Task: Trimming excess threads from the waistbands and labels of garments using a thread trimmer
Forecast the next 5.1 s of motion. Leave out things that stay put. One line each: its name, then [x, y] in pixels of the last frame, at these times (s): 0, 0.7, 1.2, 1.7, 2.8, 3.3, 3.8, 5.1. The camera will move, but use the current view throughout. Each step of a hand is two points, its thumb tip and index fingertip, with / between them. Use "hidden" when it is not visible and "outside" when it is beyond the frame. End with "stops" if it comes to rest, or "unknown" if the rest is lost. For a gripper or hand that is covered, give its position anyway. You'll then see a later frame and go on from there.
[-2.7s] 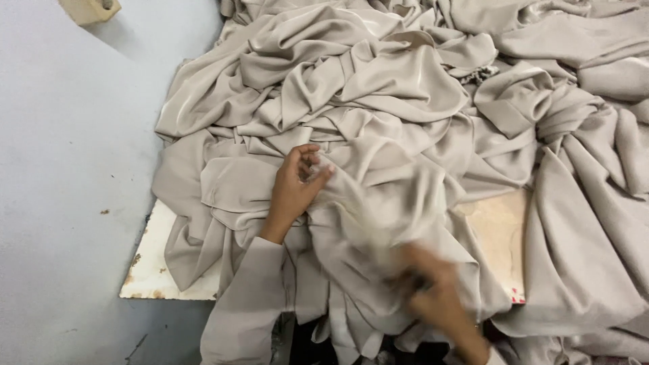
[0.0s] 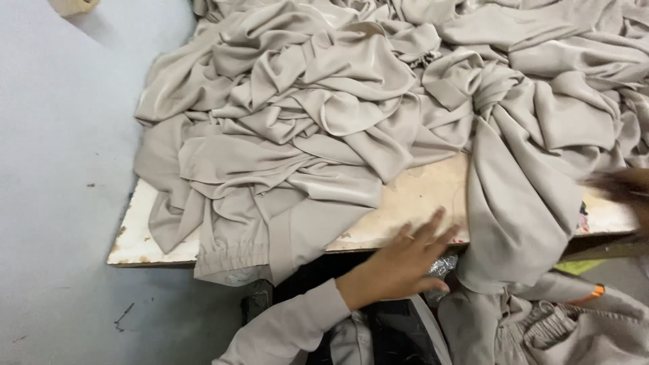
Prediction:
small dark thread trimmer: hidden [360, 133] [378, 150] [391, 179] hidden hidden hidden [399, 77]
beige garment: [335, 89] [337, 83] [325, 113] [330, 159] hidden hidden [348, 18] [359, 127]
left hand: [448, 293]/[458, 225] [368, 234]/[351, 188] [328, 212]/[326, 185] [298, 189]/[303, 187] unknown
right hand: [559, 181]/[545, 174] [351, 138]/[356, 109] [367, 153]/[359, 138] [364, 200]/[365, 160] unknown

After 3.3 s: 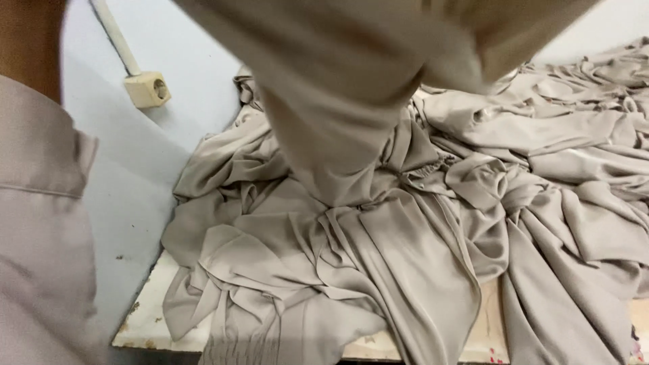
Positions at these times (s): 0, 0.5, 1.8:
beige garment: hidden [387, 127] [387, 214]

